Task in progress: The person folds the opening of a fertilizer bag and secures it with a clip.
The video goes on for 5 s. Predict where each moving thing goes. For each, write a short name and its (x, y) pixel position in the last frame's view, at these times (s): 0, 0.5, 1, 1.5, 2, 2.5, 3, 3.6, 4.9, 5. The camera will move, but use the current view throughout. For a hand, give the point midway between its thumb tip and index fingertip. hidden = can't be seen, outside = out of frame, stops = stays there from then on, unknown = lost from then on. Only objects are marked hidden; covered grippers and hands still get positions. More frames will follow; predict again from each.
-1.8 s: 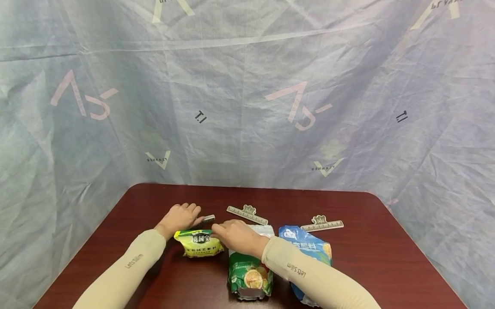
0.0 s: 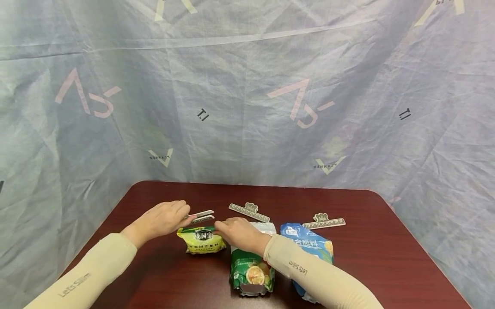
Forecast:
long clip with crown handle: (194, 217) (193, 225) (191, 226) (191, 228) (195, 227) (200, 227) (202, 227) (206, 226) (210, 229) (210, 229)
left hand: (187, 217) (186, 225) (183, 226) (184, 228) (189, 227) (194, 225) (196, 226) (200, 224) (205, 223) (205, 223)

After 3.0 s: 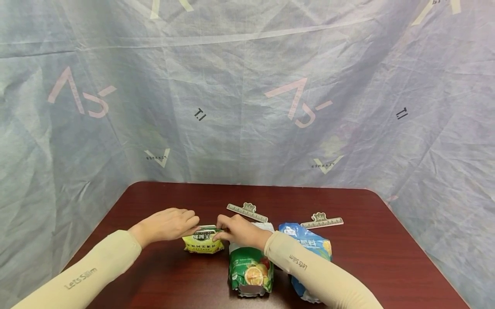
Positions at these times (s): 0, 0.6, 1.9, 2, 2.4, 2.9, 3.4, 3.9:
left hand: (193, 227) (198, 225) (203, 224) (203, 224) (203, 223) (193, 220) (184, 224) (184, 224)

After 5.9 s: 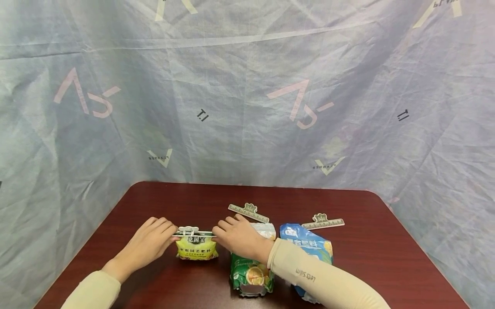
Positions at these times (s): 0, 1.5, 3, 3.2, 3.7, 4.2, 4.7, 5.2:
yellow fertilizer bag: (196, 247) (176, 269) (170, 268) (168, 268) (168, 267) stops
long clip with crown handle: (192, 233) (176, 244) (171, 239) stops
left hand: (178, 235) (159, 250) (163, 245) (162, 245) (162, 244) (163, 241) (162, 239) (164, 236)
right hand: (216, 237) (201, 253) (192, 247) (191, 245) (191, 246) (189, 247) (190, 245) (199, 241)

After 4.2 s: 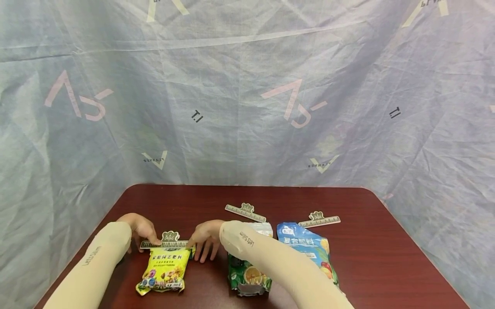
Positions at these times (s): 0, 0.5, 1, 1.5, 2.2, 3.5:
left hand: (160, 244) (158, 241) (161, 238) (167, 235) (192, 228) (229, 216)
right hand: (187, 249) (187, 247) (196, 242) (208, 241) (228, 231) (268, 217)

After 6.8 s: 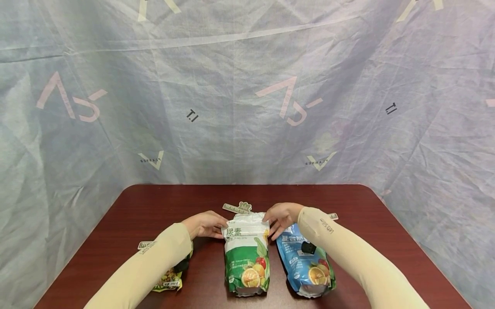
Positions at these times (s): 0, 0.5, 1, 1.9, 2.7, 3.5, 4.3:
green and white fertilizer bag: (247, 255) (247, 255) (248, 254) (249, 254) (250, 251) (250, 244) (250, 236)
right hand: (263, 220) (264, 219) (265, 214) (269, 211) (268, 214) (269, 207) (271, 202)

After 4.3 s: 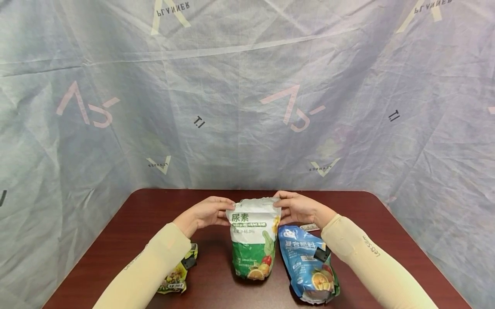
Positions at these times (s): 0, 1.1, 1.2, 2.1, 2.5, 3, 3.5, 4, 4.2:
green and white fertilizer bag: (254, 239) (255, 224) stops

